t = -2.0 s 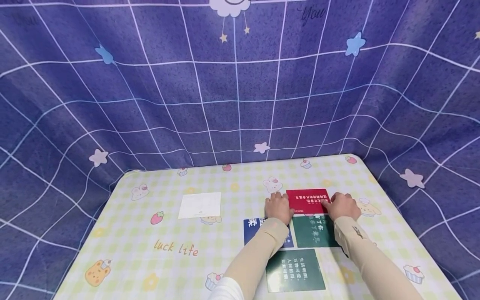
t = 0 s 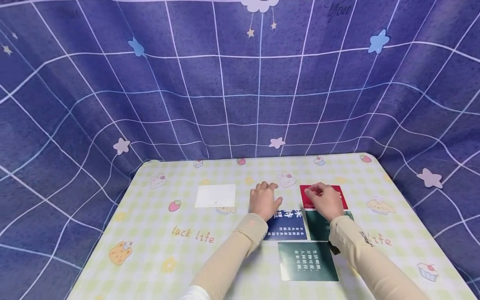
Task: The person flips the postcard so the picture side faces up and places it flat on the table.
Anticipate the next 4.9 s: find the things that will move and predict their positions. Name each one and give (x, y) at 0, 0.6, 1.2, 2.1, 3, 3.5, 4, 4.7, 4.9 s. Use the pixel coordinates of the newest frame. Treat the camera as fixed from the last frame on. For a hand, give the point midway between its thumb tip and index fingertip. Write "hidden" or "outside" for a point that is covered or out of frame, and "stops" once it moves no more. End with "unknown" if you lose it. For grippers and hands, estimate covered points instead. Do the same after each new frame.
red postcard with white back: (215, 196) (215, 196) (215, 196) (215, 196) (224, 200) (226, 201) stops
left hand: (275, 192) (252, 190) (233, 191) (205, 194) (208, 202) (210, 203) (211, 205) (210, 203) (208, 201)
right hand: (303, 190) (276, 192) (251, 194) (231, 196) (234, 199) (234, 198) (235, 202) (236, 199) (237, 199)

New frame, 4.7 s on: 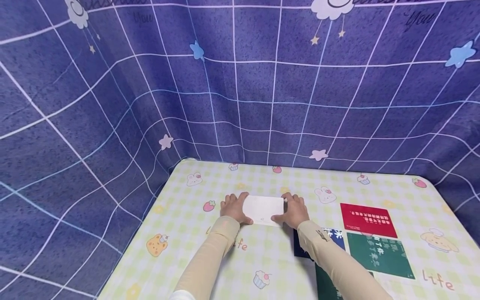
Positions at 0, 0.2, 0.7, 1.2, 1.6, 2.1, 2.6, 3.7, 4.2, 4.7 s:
red postcard with white back: (263, 210) (263, 209) (264, 209) (263, 209) (264, 207) (273, 205) (282, 203) (302, 205) (310, 208) (317, 210)
left hand: (245, 208) (243, 206) (243, 209) (242, 210) (242, 209) (249, 207) (255, 204) (272, 204) (277, 206) (282, 208)
right hand: (272, 208) (273, 207) (275, 205) (276, 213) (278, 212) (286, 208) (294, 207) (312, 209) (320, 211) (325, 211)

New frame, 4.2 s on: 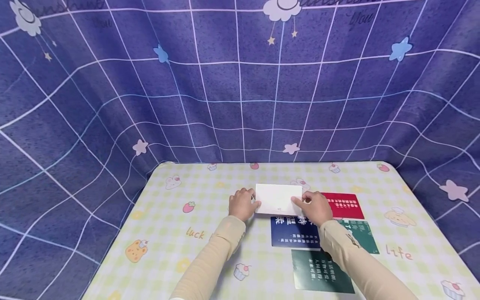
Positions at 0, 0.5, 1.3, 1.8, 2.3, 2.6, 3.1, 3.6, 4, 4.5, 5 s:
red postcard with white back: (278, 199) (283, 200) (287, 198) (287, 202) (287, 206) (288, 205) (289, 202) stops
left hand: (253, 201) (257, 203) (259, 200) (260, 202) (257, 203) (258, 204) (263, 202) stops
right hand: (293, 202) (297, 202) (305, 202) stops

